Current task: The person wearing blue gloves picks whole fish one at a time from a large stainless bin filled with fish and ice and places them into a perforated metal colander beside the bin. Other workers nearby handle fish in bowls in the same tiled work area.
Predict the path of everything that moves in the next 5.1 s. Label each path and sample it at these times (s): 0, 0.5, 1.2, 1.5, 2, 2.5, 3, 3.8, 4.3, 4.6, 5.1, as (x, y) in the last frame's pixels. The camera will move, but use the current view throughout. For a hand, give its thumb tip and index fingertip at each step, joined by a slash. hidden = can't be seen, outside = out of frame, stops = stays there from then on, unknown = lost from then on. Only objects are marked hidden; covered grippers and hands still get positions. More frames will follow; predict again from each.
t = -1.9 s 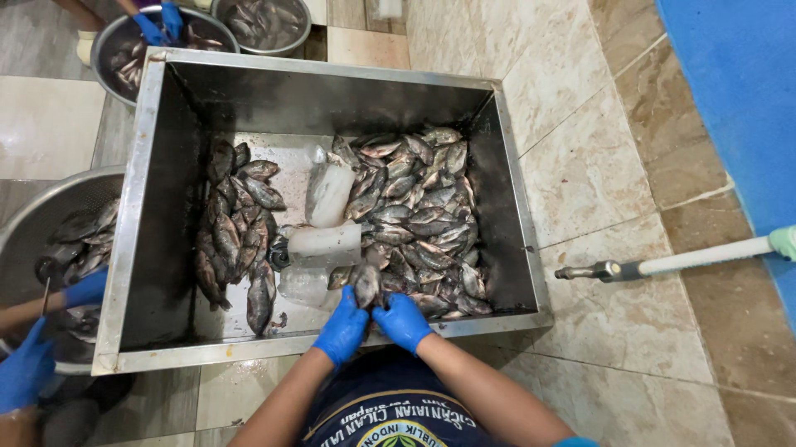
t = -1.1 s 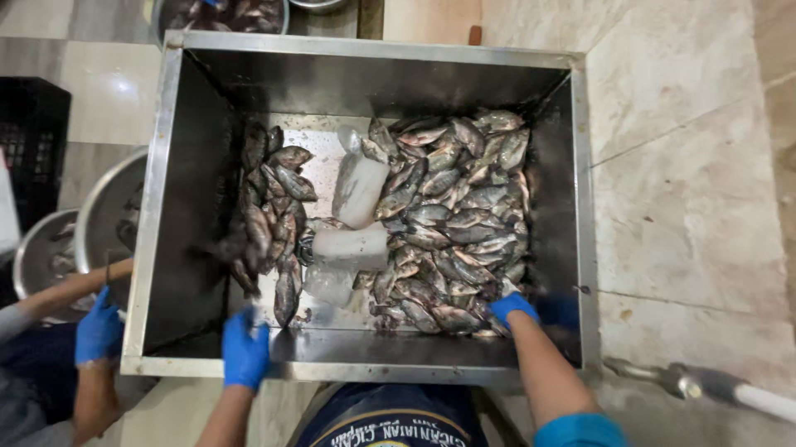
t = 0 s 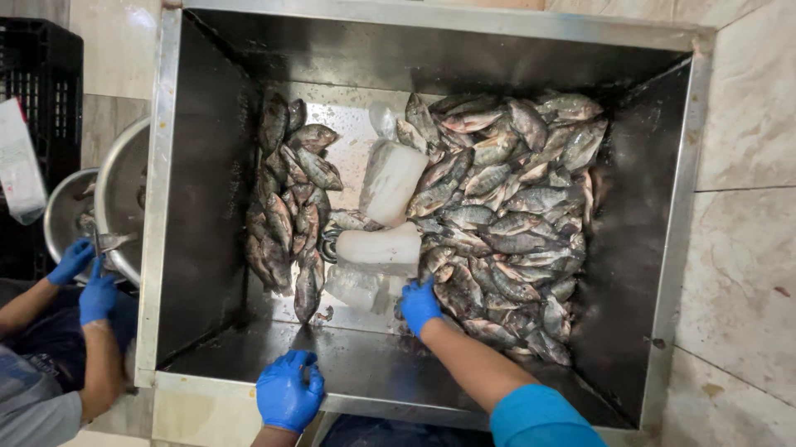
grey whole fish with pale belly: hidden hidden hidden hidden hidden hidden (415, 306) (433, 316) (431, 304) (433, 301) (442, 303)
left hand: (316, 369)/(313, 360) (339, 340)/(334, 335) (348, 316)/(340, 314) (340, 333)/(334, 331) (337, 337)/(332, 333) (343, 315)/(337, 309) (415, 323)/(401, 277) (434, 283)/(445, 289) (446, 309)/(454, 288) (447, 304)/(455, 289) (449, 320)/(462, 289)
right hand: (404, 307)/(400, 299) (464, 314)/(467, 306) (492, 321)/(489, 292) (487, 316)/(504, 302) (469, 326)/(478, 319) (458, 295)/(465, 294) (438, 321)/(433, 315) (430, 341)/(441, 309) (432, 340)/(434, 308) (439, 330)/(445, 319) (449, 329)/(448, 317)

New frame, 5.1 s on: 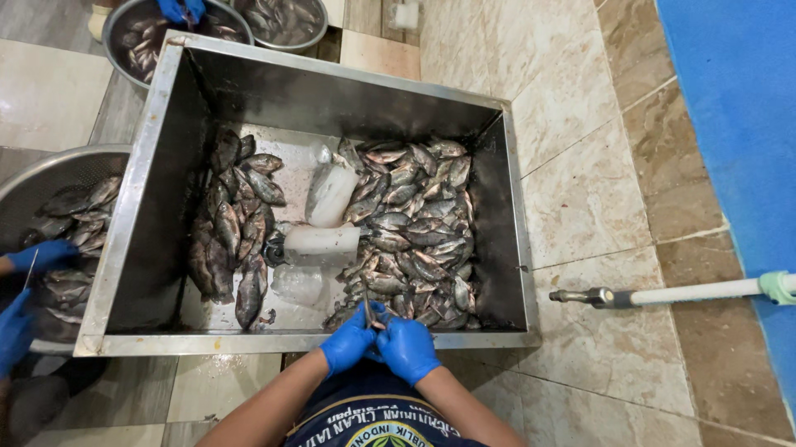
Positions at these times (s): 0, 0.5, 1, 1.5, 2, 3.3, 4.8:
grey whole fish with pale belly: (371, 315) (383, 309) (372, 314) (379, 302) (376, 306) (357, 299) (385, 310)
left hand: (377, 334)/(386, 306) (388, 317)/(390, 309) (378, 322)/(383, 323) (382, 324)/(371, 304) (374, 322)/(366, 317) (353, 292)/(364, 300) (385, 303)/(371, 295)
right hand: (380, 332)/(378, 324) (386, 298)/(390, 293) (376, 315)/(378, 309) (386, 310)/(386, 306) (377, 318)/(380, 311) (361, 319)/(357, 322) (375, 327)/(361, 329)

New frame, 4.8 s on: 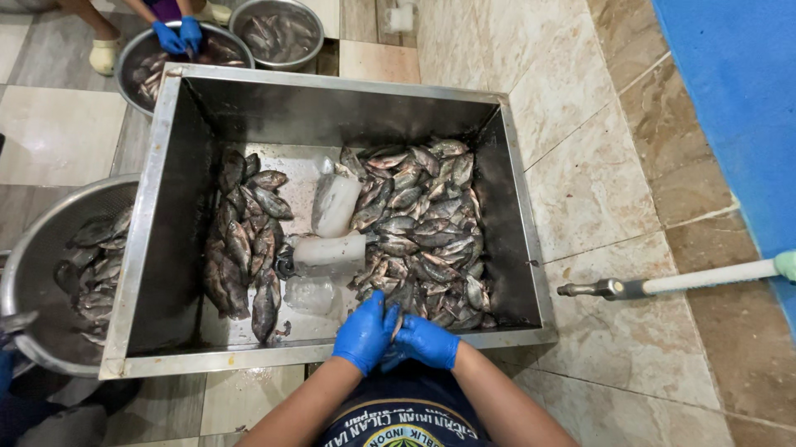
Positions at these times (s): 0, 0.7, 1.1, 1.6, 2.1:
left hand: (398, 308)/(384, 301) (405, 316)/(394, 310) (405, 314)/(394, 309) (387, 345)/(373, 298) (383, 350)/(372, 319)
right hand: (389, 333)/(376, 336) (399, 332)/(399, 347) (391, 337)/(397, 352) (393, 328)/(399, 350) (380, 340)/(385, 357)

